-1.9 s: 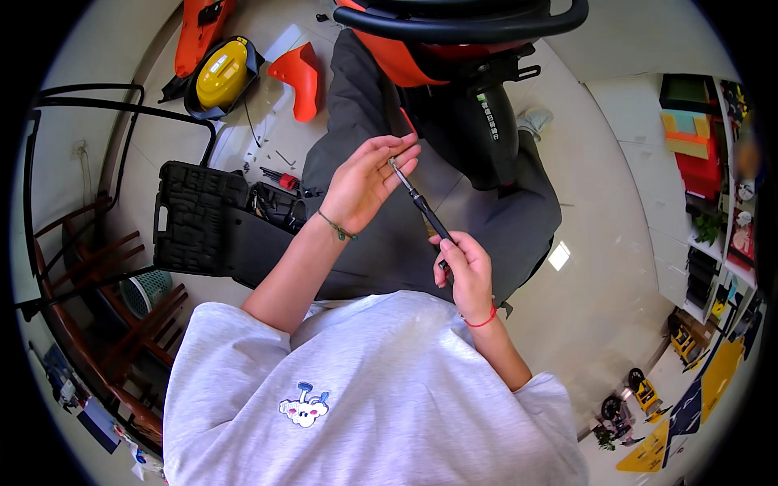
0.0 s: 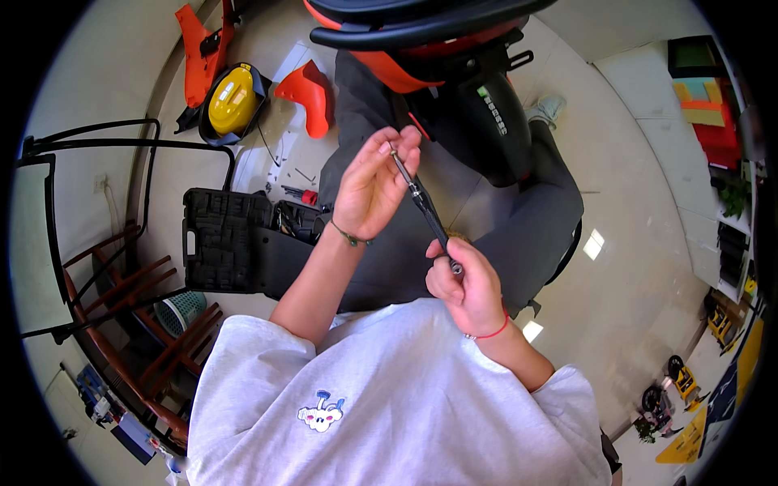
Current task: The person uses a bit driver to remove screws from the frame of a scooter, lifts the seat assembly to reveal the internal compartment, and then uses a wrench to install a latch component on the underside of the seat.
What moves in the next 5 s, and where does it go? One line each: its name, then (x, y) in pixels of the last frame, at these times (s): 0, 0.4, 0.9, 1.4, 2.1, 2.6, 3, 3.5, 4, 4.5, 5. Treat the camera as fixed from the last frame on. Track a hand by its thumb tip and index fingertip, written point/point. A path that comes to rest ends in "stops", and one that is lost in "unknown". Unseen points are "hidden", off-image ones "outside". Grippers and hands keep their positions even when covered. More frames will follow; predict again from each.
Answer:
black-handled bit driver: (427, 210) (410, 156) (382, 125) (384, 121) (394, 124) (414, 109) (417, 116) (399, 115) (409, 117) (410, 117) (396, 121)
left hand: (385, 148)/(395, 131) (391, 87)/(417, 89) (375, 64)/(404, 68) (375, 57)/(408, 74) (389, 89)/(412, 104) (398, 105)/(430, 115) (408, 109)/(430, 109) (396, 118)/(418, 132) (412, 119)/(437, 130) (409, 121)/(433, 138) (398, 128)/(406, 145)
right hand: (458, 241)/(433, 255) (417, 202)/(398, 207) (379, 177)/(359, 192) (376, 179)/(361, 192) (400, 172)/(381, 174) (450, 159)/(402, 154) (418, 186)/(405, 174) (429, 161)/(380, 188) (433, 156)/(412, 187) (434, 168)/(406, 196) (418, 186)/(393, 202)

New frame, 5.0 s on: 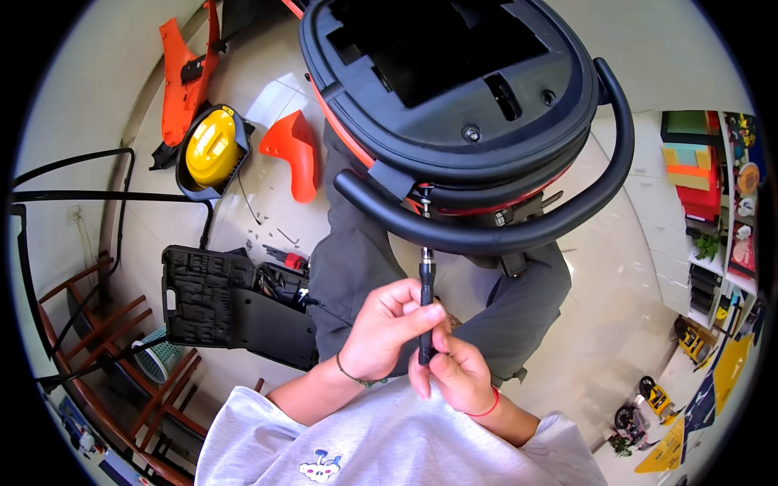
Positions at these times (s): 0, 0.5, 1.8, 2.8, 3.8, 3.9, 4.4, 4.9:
black-handled bit driver: (427, 284) (427, 279) (429, 276) (419, 267) (421, 277) (426, 273) (430, 278) (424, 283)
left hand: (433, 308)/(436, 315) (432, 305)/(432, 309) (430, 282)/(451, 287) (414, 276)/(429, 282) (428, 295)/(428, 292) (433, 292)/(441, 291) (439, 296)/(440, 300) (436, 286)/(443, 304)
right hand: (447, 362)/(418, 362) (425, 357)/(412, 359) (447, 324)/(433, 350) (409, 326)/(404, 331) (431, 329)/(405, 352) (440, 325)/(416, 351) (427, 339)/(401, 349) (401, 364)/(402, 339)

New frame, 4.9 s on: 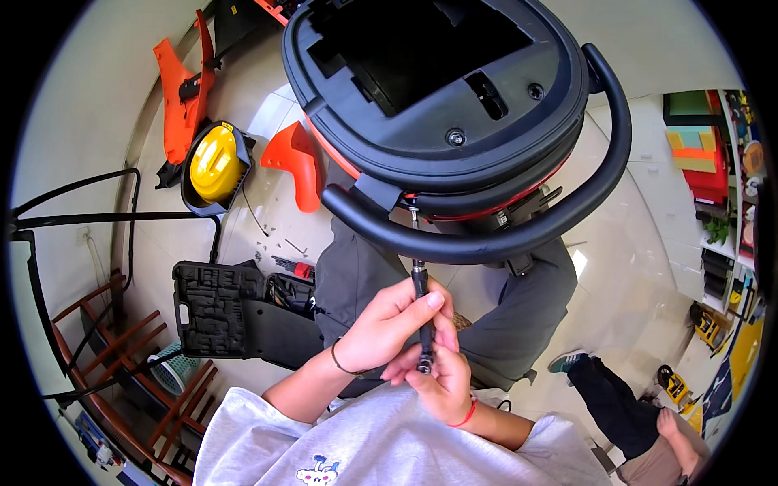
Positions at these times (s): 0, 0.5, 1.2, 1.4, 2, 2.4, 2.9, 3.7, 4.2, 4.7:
black-handled bit driver: (421, 289) (404, 284) (431, 296) (423, 290) (420, 283) stops
left hand: (432, 293)/(441, 310) (411, 299)/(419, 302) (427, 321)/(451, 317) (430, 310)/(441, 310) (428, 301)/(439, 305) (410, 289)/(429, 296) (419, 289)/(435, 293) (419, 291)/(435, 297) (422, 297)/(433, 300) (428, 293)/(431, 293)
right hand: (402, 370)/(403, 346) (428, 330)/(389, 331) (459, 347)/(412, 391) (434, 345)/(399, 356) (434, 364)/(418, 355) (420, 326)/(403, 352) (407, 365)/(427, 356) (421, 354)/(408, 351) (431, 340)/(388, 362) (404, 347)/(428, 341)

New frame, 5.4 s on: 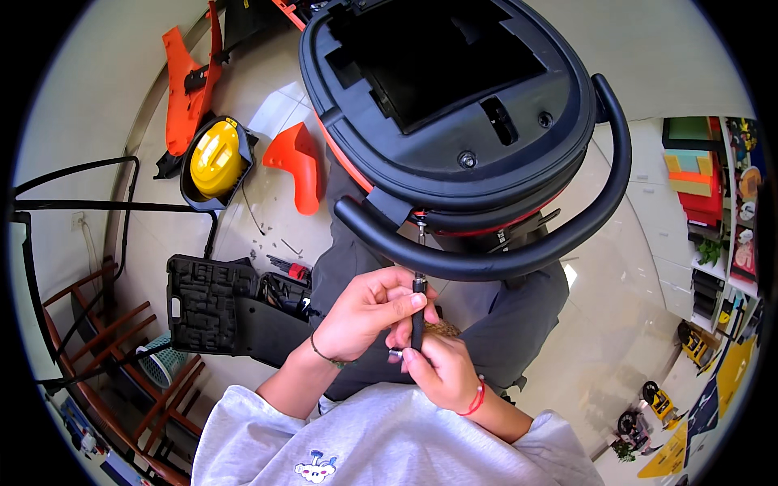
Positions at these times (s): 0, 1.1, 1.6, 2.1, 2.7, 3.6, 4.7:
black-handled bit driver: (418, 293) (420, 297) (417, 291) (418, 300) (416, 305) (392, 335) (40, 159)
left hand: (419, 296)/(432, 293) (424, 300)/(435, 307) (421, 295)/(433, 303) (421, 303)/(431, 310) (419, 287)/(428, 294) (407, 346)/(408, 358) (57, 124)/(90, 112)
right hand: (407, 356)/(404, 352) (427, 323)/(402, 356) (402, 357)/(424, 370) (433, 346)/(415, 377) (451, 318)/(424, 366) (465, 389)/(469, 373) (561, 336)/(591, 289)

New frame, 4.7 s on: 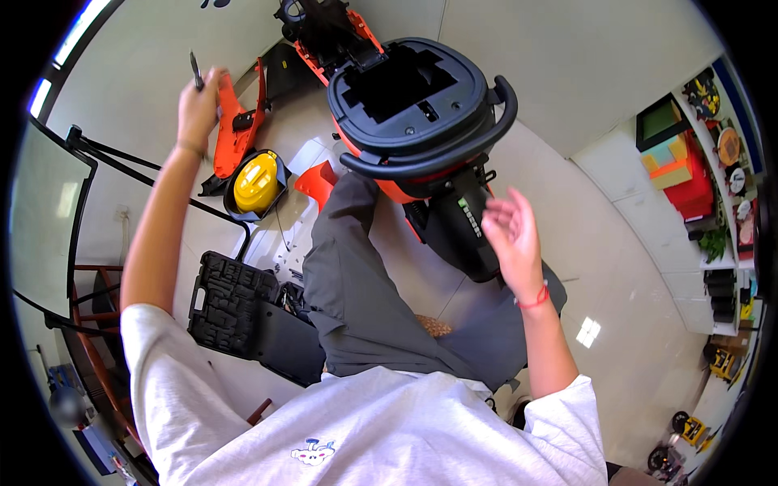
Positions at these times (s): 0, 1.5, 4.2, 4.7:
orange and black scooter: (401, 109) (409, 106) (423, 138) (426, 126)
left hand: (218, 70)/(228, 77) outside outside/(247, 3) outside/(250, 6)
right hand: (488, 223)/(510, 191) (477, 142)/(496, 128) (501, 148)/(518, 139) (507, 155)/(523, 144)

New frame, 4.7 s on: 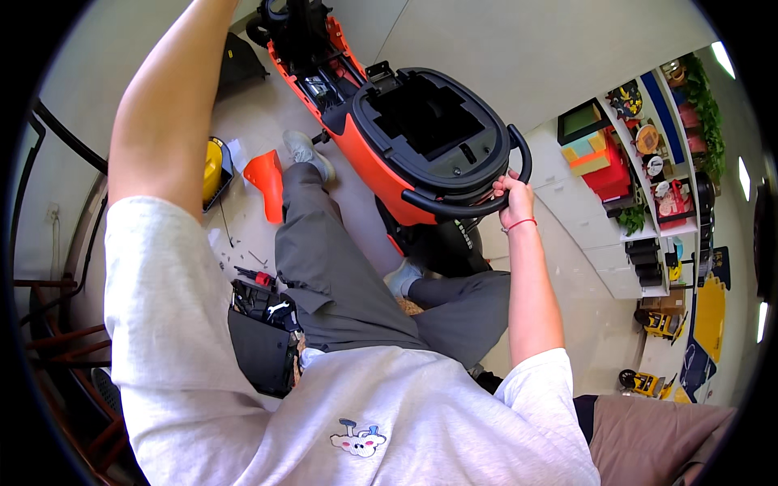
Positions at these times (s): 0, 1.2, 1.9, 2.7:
black-handled bit driver: hidden outside outside (176, 36)
orange and black scooter: (413, 134) (420, 143) (428, 131) (432, 104)
left hand: outside (203, 13)/(193, 23) (270, 5)/(258, 14) (221, 36)/(215, 43)
right hand: (503, 182)/(510, 170) (505, 174)/(512, 169) (506, 185)/(511, 177) (506, 194)/(512, 186)

